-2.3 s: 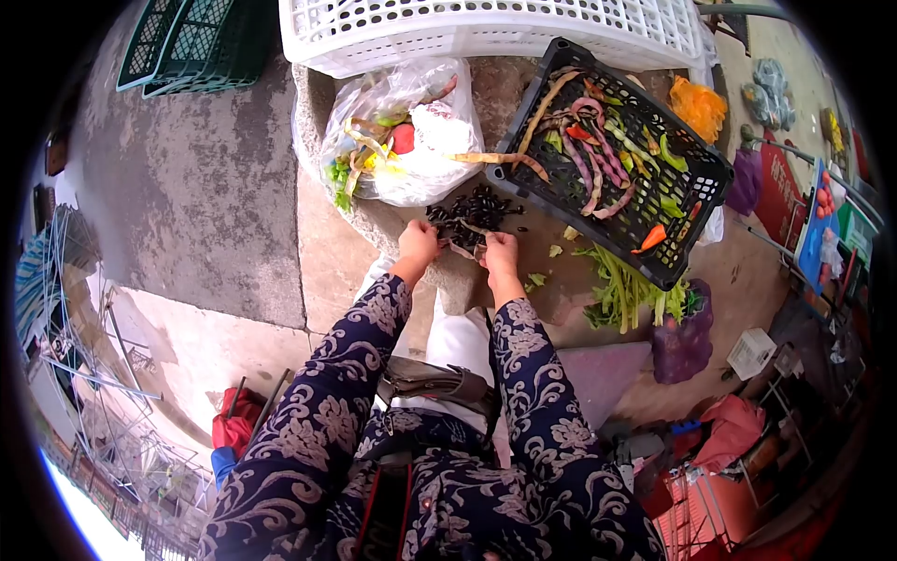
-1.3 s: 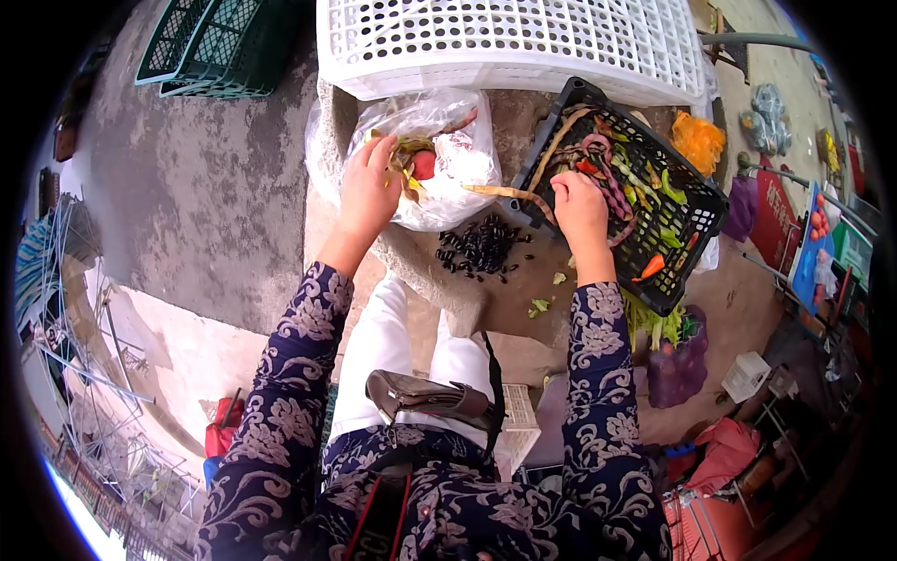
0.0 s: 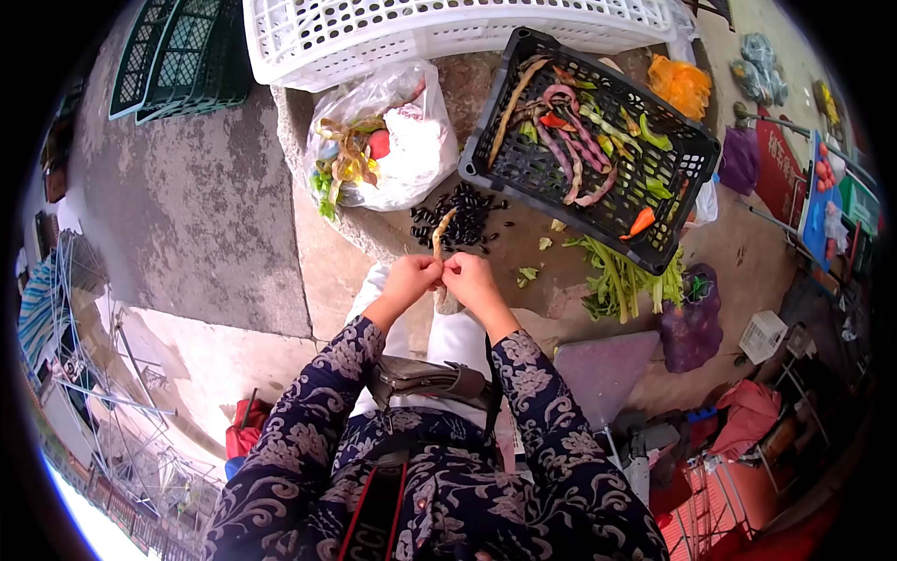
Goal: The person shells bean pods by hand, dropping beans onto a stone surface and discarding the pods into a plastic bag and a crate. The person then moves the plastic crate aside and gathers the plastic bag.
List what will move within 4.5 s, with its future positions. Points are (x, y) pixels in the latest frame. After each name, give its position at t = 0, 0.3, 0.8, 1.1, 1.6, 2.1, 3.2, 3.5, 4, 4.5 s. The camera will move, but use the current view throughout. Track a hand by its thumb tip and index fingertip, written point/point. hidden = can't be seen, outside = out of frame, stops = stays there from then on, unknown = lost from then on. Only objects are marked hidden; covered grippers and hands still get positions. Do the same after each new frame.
curved tan bean pod: (437, 247) (440, 242) (446, 230) (447, 220) (454, 208) (458, 226) (482, 241) (385, 154) (346, 140) (346, 140)
dark mottled purple-green bean pod: hidden hidden hidden hidden hidden hidden (556, 142) (553, 151) (547, 167) (461, 225)
left hand: (440, 265)/(442, 271) (438, 252)/(444, 258) (444, 238)/(450, 238) (416, 224)/(417, 227) (422, 220)/(430, 235) (428, 236)/(435, 248) (463, 278)/(461, 214) (363, 182)/(365, 168) (447, 189)/(448, 174) (461, 232)/(459, 233)
right hand: (445, 270)/(448, 269) (443, 256)/(448, 256) (451, 242)/(454, 245) (483, 227)/(482, 227) (482, 229)/(473, 230) (448, 210)/(443, 211) (486, 227)/(466, 228) (508, 140)/(512, 138) (540, 178)/(545, 181) (458, 243)/(456, 250)

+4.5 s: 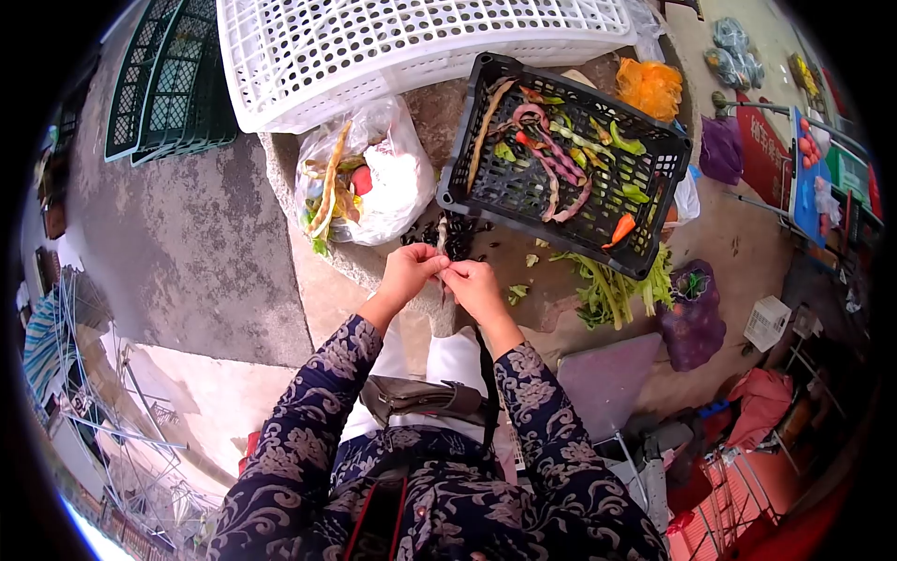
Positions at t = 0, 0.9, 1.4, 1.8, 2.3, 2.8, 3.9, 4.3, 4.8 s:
dark mottled purple-green bean pod: (443, 252) (438, 265) (432, 268) (427, 261) (430, 273) (427, 269) (427, 252) stops
left hand: (445, 259)/(443, 259) (434, 258)/(438, 266) (425, 260)/(433, 270) (424, 254)/(419, 261) (424, 266)/(422, 270) (422, 285)/(425, 277) (424, 250)/(419, 243) (421, 249)/(423, 255) (419, 250)/(420, 257)
right hand: (442, 269)/(442, 276) (448, 264)/(439, 269) (434, 271)/(426, 270) (425, 246)/(421, 256) (436, 244)/(427, 251) (449, 236)/(443, 242) (436, 246)/(432, 246) (438, 254)/(436, 255) (432, 250)/(429, 249)

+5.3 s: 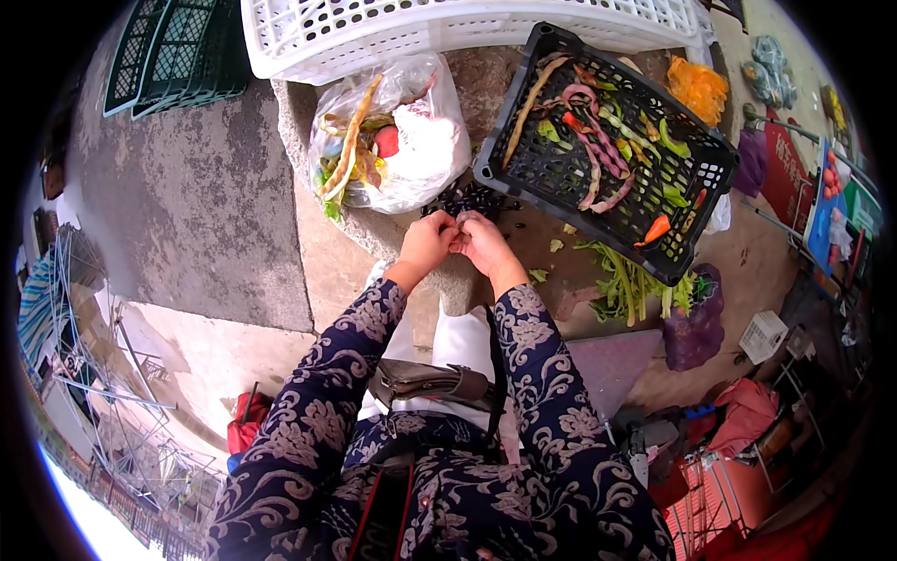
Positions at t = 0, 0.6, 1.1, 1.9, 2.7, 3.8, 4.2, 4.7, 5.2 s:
dark mottled purple-green bean pod: (455, 233) (385, 177) (404, 113) hidden hidden hidden hidden hidden hidden
long tan bean pod: (524, 107) (524, 107) (524, 107) (524, 107) (484, 172) (414, 223) (458, 237) (458, 242) (463, 206)
pink speckled bean pod: (605, 161) (605, 161) (603, 136) (384, 122) (379, 142) stops
left hand: (454, 228)/(448, 225) (380, 184)/(388, 170) (398, 144)/(413, 134) (435, 146)/(430, 126) (492, 187)/(494, 179) (408, 221)/(407, 226) (436, 226)/(431, 230) (435, 218)/(427, 221) (469, 210)/(471, 217)
right hand: (461, 222)/(456, 217) (461, 229)/(455, 221) (592, 155)/(600, 144) (547, 141)/(556, 130) (502, 194)/(515, 191) (417, 233)/(417, 235) (480, 247)/(482, 249) (503, 239)/(500, 234) (464, 229)/(462, 226)

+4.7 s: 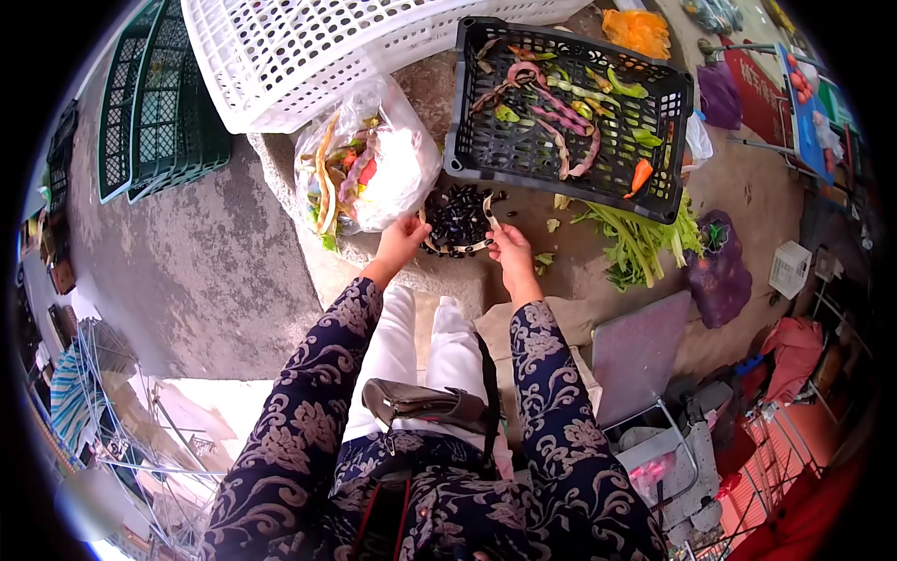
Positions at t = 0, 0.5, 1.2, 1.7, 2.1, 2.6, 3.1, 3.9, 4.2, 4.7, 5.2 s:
long tan bean pod: (458, 247) (453, 211) (457, 213) (483, 238) (492, 251) (477, 266) (471, 259) (353, 123) (324, 174) hidden hidden
translucent white plastic bag: (366, 157) (366, 157) (366, 157) (366, 157) (366, 157) (366, 157) (366, 157) (371, 162) (369, 162) (342, 154) (350, 164)
left hand: (426, 226)/(421, 231) (452, 208)/(456, 214) (454, 212)/(455, 219) (453, 241)/(447, 240) (435, 234)/(438, 228) (471, 233)/(468, 231) (468, 246)/(468, 245) (303, 195)/(290, 191) (292, 187)/(294, 186) (234, 186)/(238, 184) (244, 197)/(247, 194)
right hand: (496, 229)/(492, 225) (456, 229)/(454, 227) (454, 212)/(455, 202) (520, 216)/(512, 219) (501, 219)/(497, 224) (476, 235)/(470, 241) (477, 248)/(466, 258) (316, 145)/(314, 127) (333, 208)/(306, 181) (338, 139)/(350, 126) (521, 93)/(530, 85)

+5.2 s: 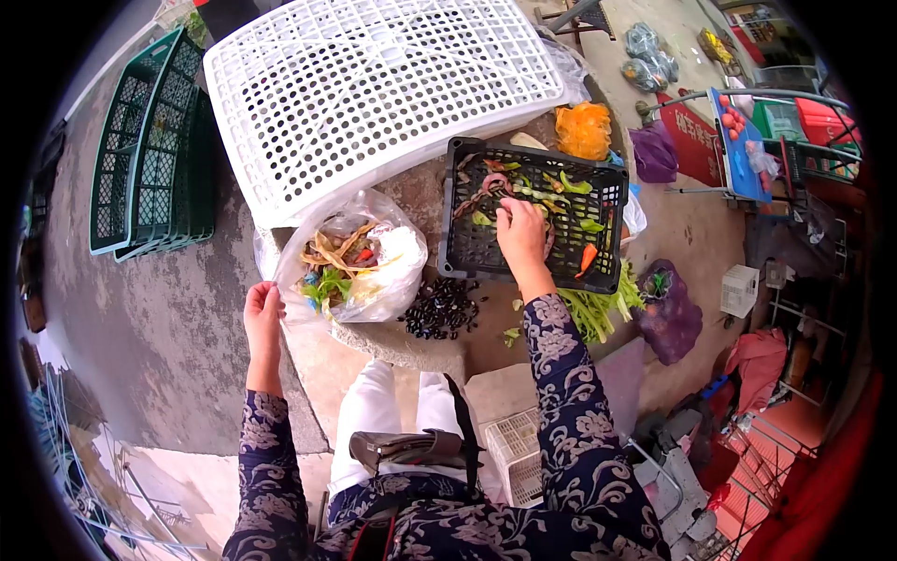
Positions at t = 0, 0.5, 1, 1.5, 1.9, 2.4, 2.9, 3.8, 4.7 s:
brown bean pod with pale lining: (469, 203) (468, 206) (488, 228) (432, 308) (441, 305) (454, 303) (470, 313) (444, 320) (441, 314)
left hand: (273, 287)/(274, 284) (361, 294)/(356, 286) (477, 282)/(468, 265) (432, 314)/(432, 309) (414, 307)/(412, 304) (433, 293)/(439, 296) (460, 314)/(451, 300) (432, 339)/(430, 332) (443, 328)/(440, 326)
right hand: (500, 211)/(505, 203) (486, 192)/(484, 190) (511, 232)/(515, 223) (444, 308)/(442, 305) (464, 287)/(469, 286) (456, 307)/(459, 302) (467, 315)/(470, 312) (444, 307)/(443, 310) (450, 321)/(450, 317)

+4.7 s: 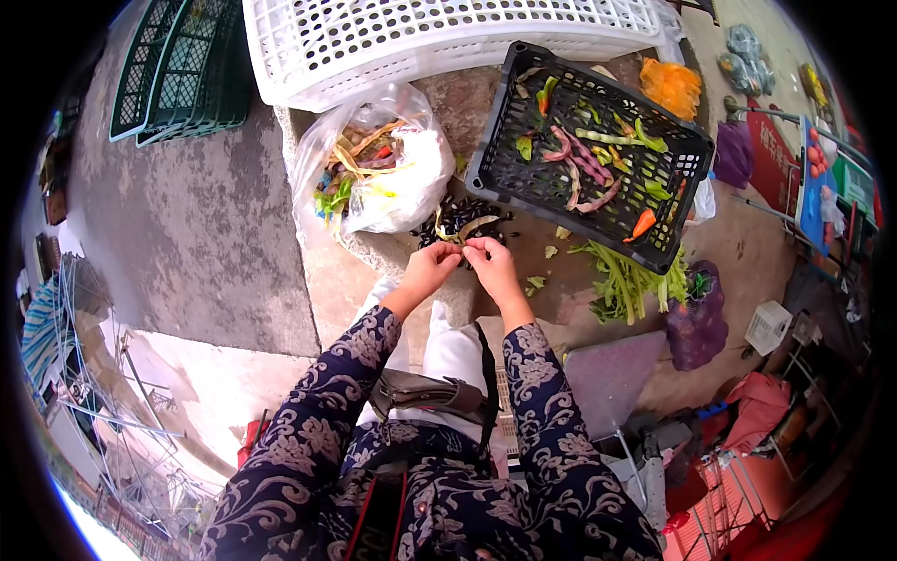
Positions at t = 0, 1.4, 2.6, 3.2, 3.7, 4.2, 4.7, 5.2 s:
brown bean pod with pale lining: (460, 238) (364, 185) hidden hidden hidden hidden hidden hidden
purple bean pod: (589, 168) (589, 168) (589, 168) (589, 168) (589, 168) (586, 152) (531, 219) (468, 233)
left hand: (457, 255)/(454, 252) (351, 226)/(350, 219) (388, 186)/(379, 156) (437, 153)/(444, 136) (489, 176)/(498, 165) (506, 193)/(515, 182) (512, 204)/(514, 200) (457, 232)/(460, 222)
right hand: (466, 249)/(468, 244) (411, 188)/(402, 175) (552, 136)/(549, 135) (473, 241)/(479, 235) (584, 206)/(587, 206) (604, 177)/(612, 161) (538, 225)/(537, 213) (481, 228)/(480, 223)

